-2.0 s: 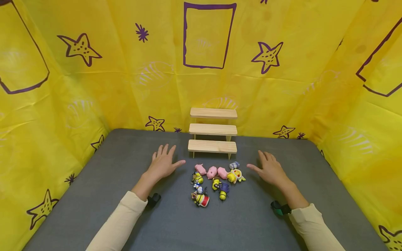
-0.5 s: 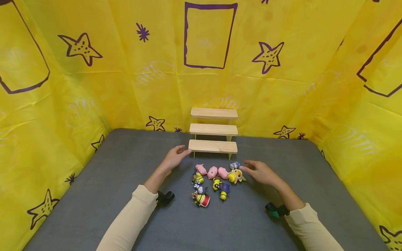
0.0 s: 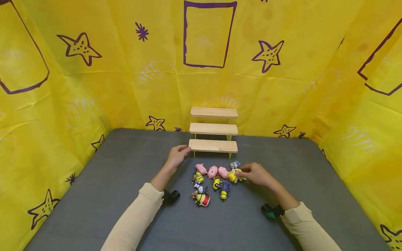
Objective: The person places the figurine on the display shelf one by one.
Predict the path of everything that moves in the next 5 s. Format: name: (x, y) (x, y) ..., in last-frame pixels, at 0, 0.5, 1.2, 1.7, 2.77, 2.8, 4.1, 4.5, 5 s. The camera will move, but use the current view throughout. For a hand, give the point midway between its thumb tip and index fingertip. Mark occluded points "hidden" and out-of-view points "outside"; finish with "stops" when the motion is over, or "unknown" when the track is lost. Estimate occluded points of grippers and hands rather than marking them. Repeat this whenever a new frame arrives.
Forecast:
yellow and white figurine: (235, 176) (235, 176) (235, 176) (237, 157) (215, 136) (214, 136) (196, 136) stops
right hand: (235, 175) (237, 178) (236, 175) (238, 157) (214, 139) (213, 139) (195, 138) stops

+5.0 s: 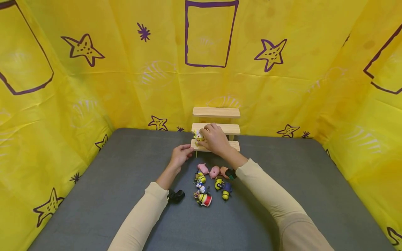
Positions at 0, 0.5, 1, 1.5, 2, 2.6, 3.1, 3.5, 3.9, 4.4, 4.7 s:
small blue-gray figurine: (237, 165) (237, 165) (237, 165) (237, 165) (236, 165) (236, 164) (237, 159) (236, 154) (232, 145) (225, 141) (222, 141)
right hand: (197, 138) (215, 137) (233, 155) (237, 164) (235, 165) (236, 166) (236, 160) (235, 155) (230, 146) (223, 142) (219, 141)

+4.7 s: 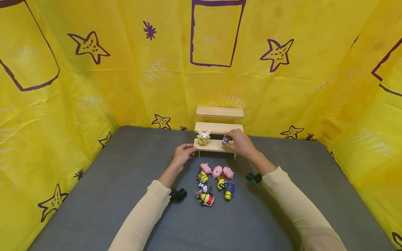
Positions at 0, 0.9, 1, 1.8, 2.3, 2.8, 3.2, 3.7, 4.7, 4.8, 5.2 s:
small blue-gray figurine: (225, 141) (217, 140) stops
pink pig figurine: (228, 172) (228, 172) (228, 172) (228, 172) (228, 172) (228, 173) (228, 173) (229, 176) (231, 166) (231, 163) (229, 146)
right hand: (223, 141) (214, 141) (214, 141) (220, 143) (225, 157) (225, 169) (224, 172) (225, 176) (226, 167) (226, 164) (226, 147)

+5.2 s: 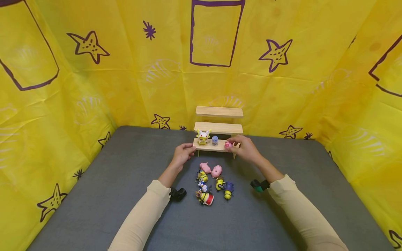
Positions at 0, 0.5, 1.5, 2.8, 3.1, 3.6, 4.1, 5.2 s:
yellow and blue minion figurine: (229, 191) (229, 191) (229, 191) (229, 191) (229, 191) (230, 192) (231, 190) (237, 170)
right hand: (225, 146) (223, 144) (226, 146) (224, 171) (226, 186) (223, 198) (225, 194) (236, 172)

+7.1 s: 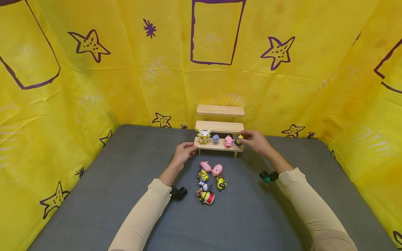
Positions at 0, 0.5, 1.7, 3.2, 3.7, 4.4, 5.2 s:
right hand: (237, 138) (239, 139) (219, 161) (214, 168) (212, 171) stops

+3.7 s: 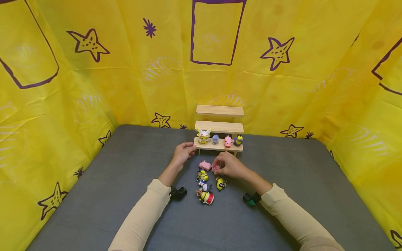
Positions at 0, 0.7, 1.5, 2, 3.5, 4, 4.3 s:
pink pig figurine: (216, 168) (217, 169) (216, 170) (216, 152) (205, 121) (202, 124) (204, 124)
right hand: (212, 171) (214, 172) (214, 173) (211, 153) (200, 121) stops

